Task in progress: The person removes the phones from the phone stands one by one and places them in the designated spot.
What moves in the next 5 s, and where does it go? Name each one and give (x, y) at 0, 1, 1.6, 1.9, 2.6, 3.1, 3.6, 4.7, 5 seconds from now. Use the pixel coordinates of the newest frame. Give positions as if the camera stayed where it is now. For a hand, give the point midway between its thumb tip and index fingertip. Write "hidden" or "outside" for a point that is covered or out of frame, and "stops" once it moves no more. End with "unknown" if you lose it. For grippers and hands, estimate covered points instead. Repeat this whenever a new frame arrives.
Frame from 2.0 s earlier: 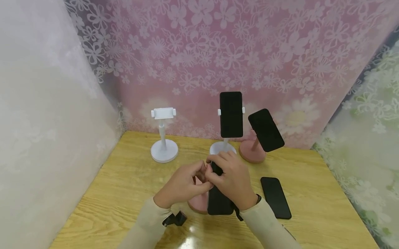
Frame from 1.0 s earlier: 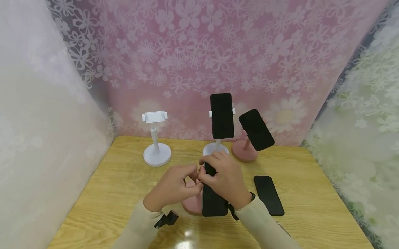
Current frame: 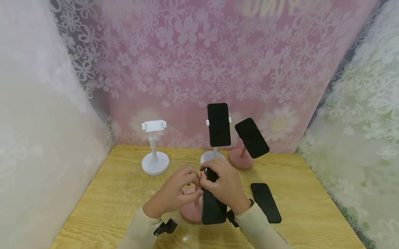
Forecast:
black smartphone with green edge: (214, 199) (217, 195) (216, 199) (221, 198) (289, 217) (293, 208) (286, 206) (285, 198) (285, 198)
pink phone stand: (193, 205) (198, 199) (198, 200) (199, 197) (202, 195) stops
left hand: (205, 190) (211, 180) (212, 183) (212, 184) (215, 182) (215, 182) (215, 183) (214, 186) (215, 181)
right hand: (206, 171) (212, 170) (211, 175) (223, 176) (286, 195) (283, 187) (276, 185) (237, 177) (235, 181)

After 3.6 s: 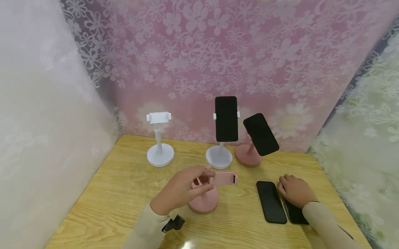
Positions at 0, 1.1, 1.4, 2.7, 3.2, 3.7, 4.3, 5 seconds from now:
black smartphone with green edge: (294, 207) (292, 199) stops
pink phone stand: (204, 193) (204, 193) (205, 193) (211, 188) (203, 170) (195, 151) (191, 144) (191, 144)
left hand: (218, 182) (218, 184) (219, 180) (216, 175) (211, 161) (200, 143) (192, 148) (169, 187)
right hand: (285, 186) (243, 177) (240, 181) (246, 183) (245, 186) (242, 188) (230, 190) (226, 168)

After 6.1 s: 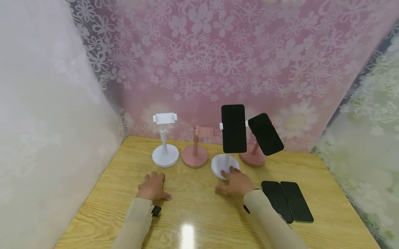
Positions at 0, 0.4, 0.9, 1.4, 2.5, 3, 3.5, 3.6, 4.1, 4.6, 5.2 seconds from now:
large black smartphone: (234, 129) (235, 141) (230, 159) (216, 174) (217, 174) (215, 172) (215, 173) (215, 174) (217, 179) stops
white phone stand: (228, 156) (228, 170) (223, 189) (212, 208) (213, 207) (210, 201) (211, 202) (211, 203) (212, 212) stops
left hand: (173, 186) (173, 186) (173, 186) (192, 173) (207, 172) (203, 174) (204, 174) (204, 175) (207, 175) (211, 176) (210, 177)
right hand: (222, 179) (222, 192) (216, 215) (208, 231) (233, 167) (231, 170) unknown

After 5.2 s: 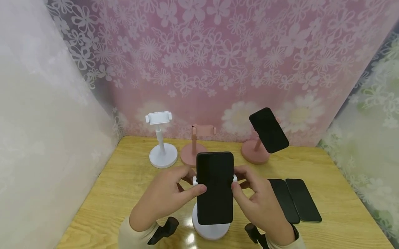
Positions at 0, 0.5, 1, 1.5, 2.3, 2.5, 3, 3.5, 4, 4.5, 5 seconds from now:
large black smartphone: (215, 188) (215, 187) (216, 187) (216, 188) (215, 191) (216, 193) (217, 195) (217, 196) (219, 197) (220, 199) (224, 201)
white phone stand: (211, 227) (211, 227) (211, 226) (211, 226) (207, 232) (207, 234) (207, 237) (209, 238) (211, 239) (209, 239) (206, 226)
left hand: (207, 184) (208, 180) (206, 183) (207, 173) (206, 170) (205, 170) (207, 192) (208, 187) (208, 190) (207, 193) (208, 194)
right hand: (233, 174) (232, 174) (233, 176) (233, 176) (233, 179) (235, 180) (222, 163) (200, 164) (203, 163) (202, 165) (206, 167)

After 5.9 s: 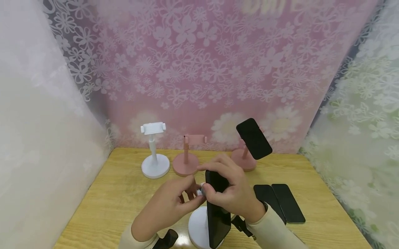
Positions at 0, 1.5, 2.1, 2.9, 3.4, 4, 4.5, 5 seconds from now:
large black smartphone: (218, 208) (262, 225) (313, 226) (316, 218) (311, 210) (306, 206) (306, 214) (308, 211)
white phone stand: (204, 221) (212, 211) (212, 211) (216, 202) (215, 199) (213, 207) (211, 211) (210, 215)
right hand: (205, 176) (261, 208) (306, 200) (301, 191) (300, 189) (295, 185) (289, 192) (281, 182)

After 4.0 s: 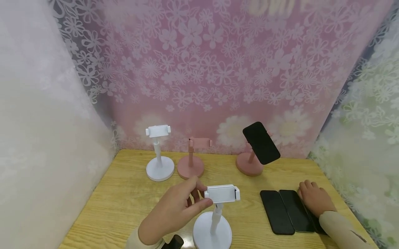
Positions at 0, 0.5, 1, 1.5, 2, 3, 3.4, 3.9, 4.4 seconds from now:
white phone stand: (216, 215) (216, 217) (215, 219) (217, 215) (217, 215) (223, 198) (228, 159) (229, 153) (227, 154)
left hand: (213, 198) (213, 198) (213, 198) (213, 197) (212, 196) (236, 230) (239, 195) (237, 186) (200, 205)
right hand: (304, 192) (298, 199) (289, 188) (261, 212) (257, 223) (277, 230) (279, 231) (266, 231) (230, 206)

